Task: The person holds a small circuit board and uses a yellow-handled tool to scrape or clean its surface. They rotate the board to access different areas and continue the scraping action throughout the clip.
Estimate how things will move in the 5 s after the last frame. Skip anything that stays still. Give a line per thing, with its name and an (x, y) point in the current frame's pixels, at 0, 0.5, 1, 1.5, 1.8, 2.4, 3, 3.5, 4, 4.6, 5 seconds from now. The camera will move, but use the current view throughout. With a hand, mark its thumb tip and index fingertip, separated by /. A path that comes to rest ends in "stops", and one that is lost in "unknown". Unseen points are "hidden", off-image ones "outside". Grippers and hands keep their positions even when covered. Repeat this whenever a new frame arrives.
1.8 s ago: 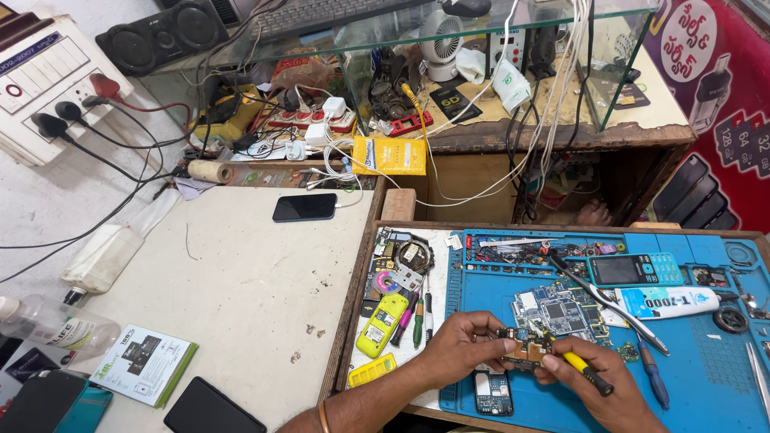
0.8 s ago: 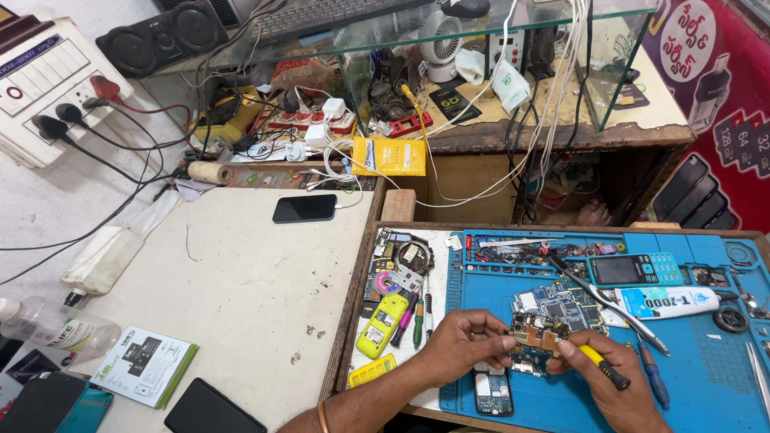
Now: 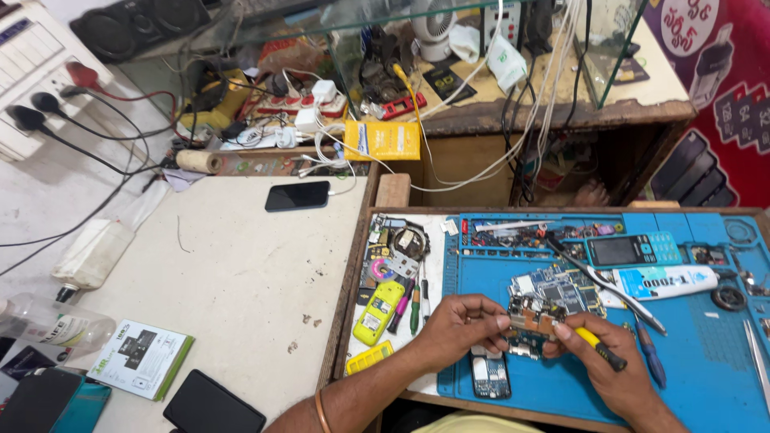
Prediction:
left hand: (503, 322)/(508, 320) (501, 319)/(509, 322) (502, 330)/(503, 319) (500, 328)/(501, 326) (500, 328)/(498, 327) (498, 335)/(497, 330) (498, 336)/(495, 332) (497, 336)/(495, 331) (499, 329)/(497, 322) stops
right hand: (564, 332)/(552, 334) (563, 336)/(552, 338) (557, 337)/(548, 338) stops

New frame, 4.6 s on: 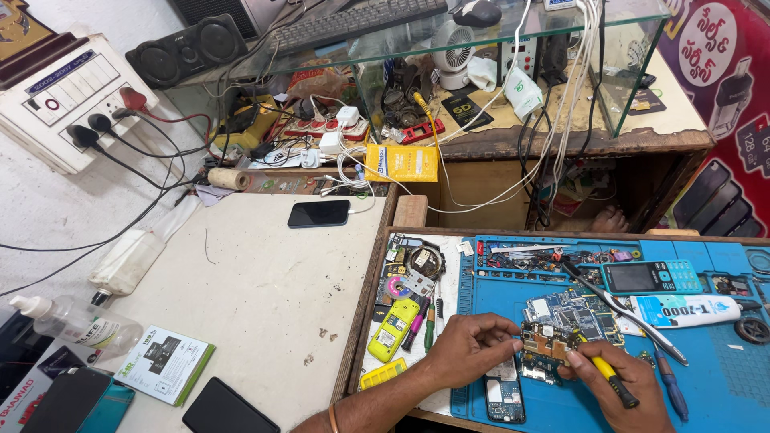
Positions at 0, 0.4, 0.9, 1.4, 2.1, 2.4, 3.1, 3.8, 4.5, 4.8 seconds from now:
right hand: (577, 360)/(573, 357) (573, 364)/(570, 359) (567, 360)/(567, 361) stops

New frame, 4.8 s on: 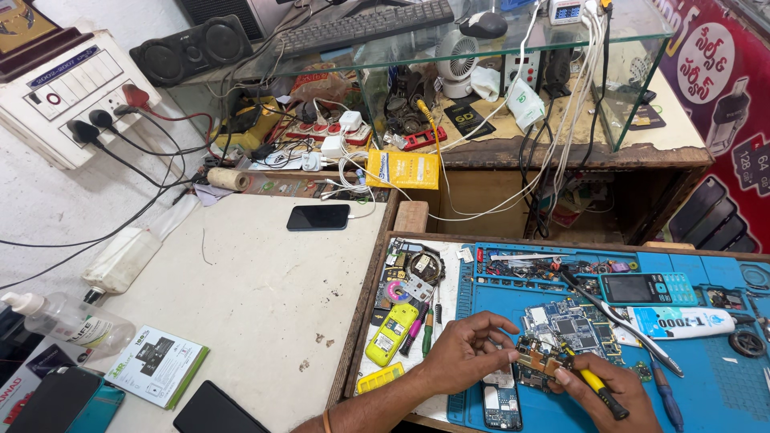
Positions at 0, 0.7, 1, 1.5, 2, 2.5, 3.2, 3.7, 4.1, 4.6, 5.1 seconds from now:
left hand: (513, 356)/(515, 334) (513, 355)/(514, 335) (513, 357)/(514, 338) (512, 354)/(512, 347) (512, 354)/(510, 350) (512, 354)/(509, 349) (509, 342)/(510, 347) (510, 344)/(511, 346) (510, 344)/(511, 346) (516, 364)/(514, 353) (514, 366)/(516, 356)

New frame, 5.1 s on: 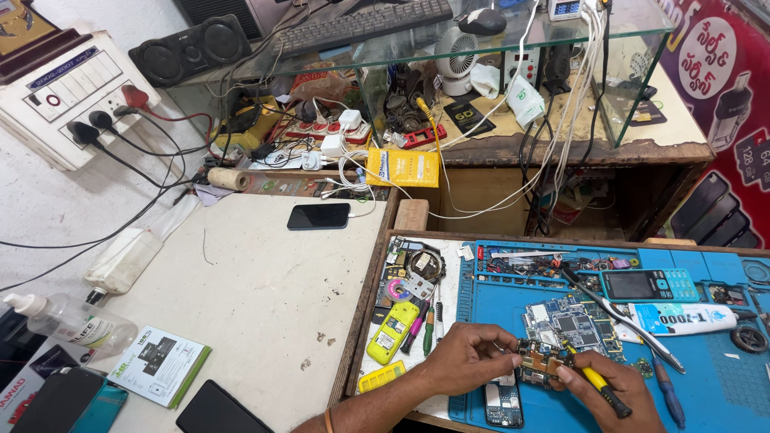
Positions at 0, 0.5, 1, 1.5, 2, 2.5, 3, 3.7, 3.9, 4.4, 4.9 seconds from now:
left hand: (515, 363)/(516, 353) (517, 363)/(515, 354) (518, 365)/(515, 356) (515, 358)/(514, 351) (514, 354)/(513, 348) (516, 354)/(516, 350) (516, 355)/(516, 351) (516, 358)/(516, 347) (518, 357)/(515, 350) (514, 351)/(519, 347) (526, 387)/(532, 329)
right hand: (562, 369)/(564, 374) (564, 370)/(563, 372) (564, 369)/(565, 372) (560, 371)/(559, 375) (559, 372)/(559, 379) (563, 368)/(564, 377) (563, 369)/(560, 374) (566, 372)/(563, 372) (561, 379)/(563, 382) (574, 368)/(569, 375) (578, 364)/(565, 374)

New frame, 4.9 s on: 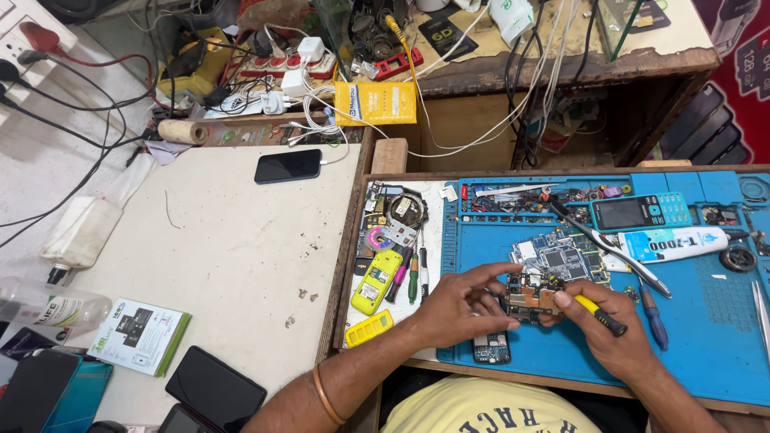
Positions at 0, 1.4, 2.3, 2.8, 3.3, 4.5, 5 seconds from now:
small circuit board with copper shield: (531, 297) (519, 272) (531, 293) (529, 298) (532, 292) (532, 300) (536, 302)
left hand: (509, 326)/(514, 269) (501, 303)/(497, 252) (508, 316)/(514, 265) (507, 323)/(508, 274) (512, 317)/(506, 246) (266, 415)/(228, 395) (240, 373)/(219, 369)
right hand: (560, 298)/(547, 308) (563, 309)/(569, 274) (553, 321)/(571, 276) (551, 320)/(559, 286) (561, 302)/(561, 289) (566, 307)/(564, 296) (569, 308)/(566, 294)

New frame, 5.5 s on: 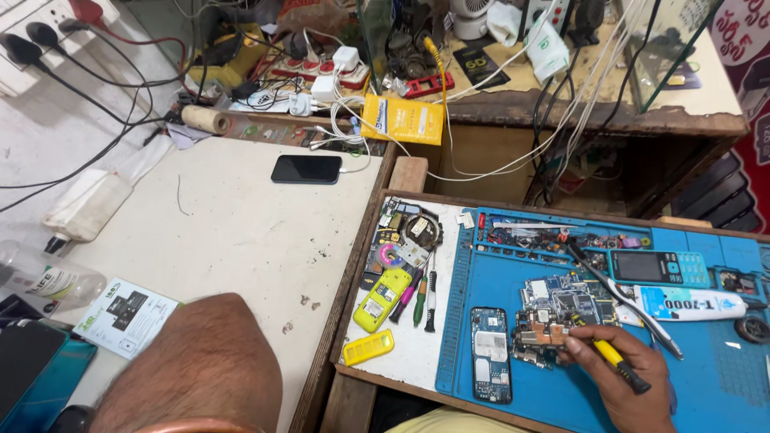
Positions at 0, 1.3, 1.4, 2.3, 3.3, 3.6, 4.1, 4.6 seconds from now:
small circuit board with copper shield: (540, 334) (536, 329) (538, 332) (519, 302) (522, 315) (517, 304) (505, 283) (510, 289)
yellow-handled tool with black cap: (611, 356) (604, 354) (604, 353) (579, 377) (569, 369) (587, 372) (581, 370) (574, 378)
left hand: (248, 363)/(233, 359) (525, 359)/(531, 305) (520, 360)/(529, 306) (507, 328)/(507, 279) (511, 342)/(516, 293) (506, 331)/(507, 283) (497, 308)/(492, 262) (502, 314)/(497, 268)
right hand: (576, 346)/(573, 333) (573, 347)/(568, 332) (573, 345)/(568, 332) (558, 370)/(557, 335) (549, 361)/(545, 331) (564, 355)/(556, 332) (560, 360)/(562, 329) (551, 372)/(552, 336)

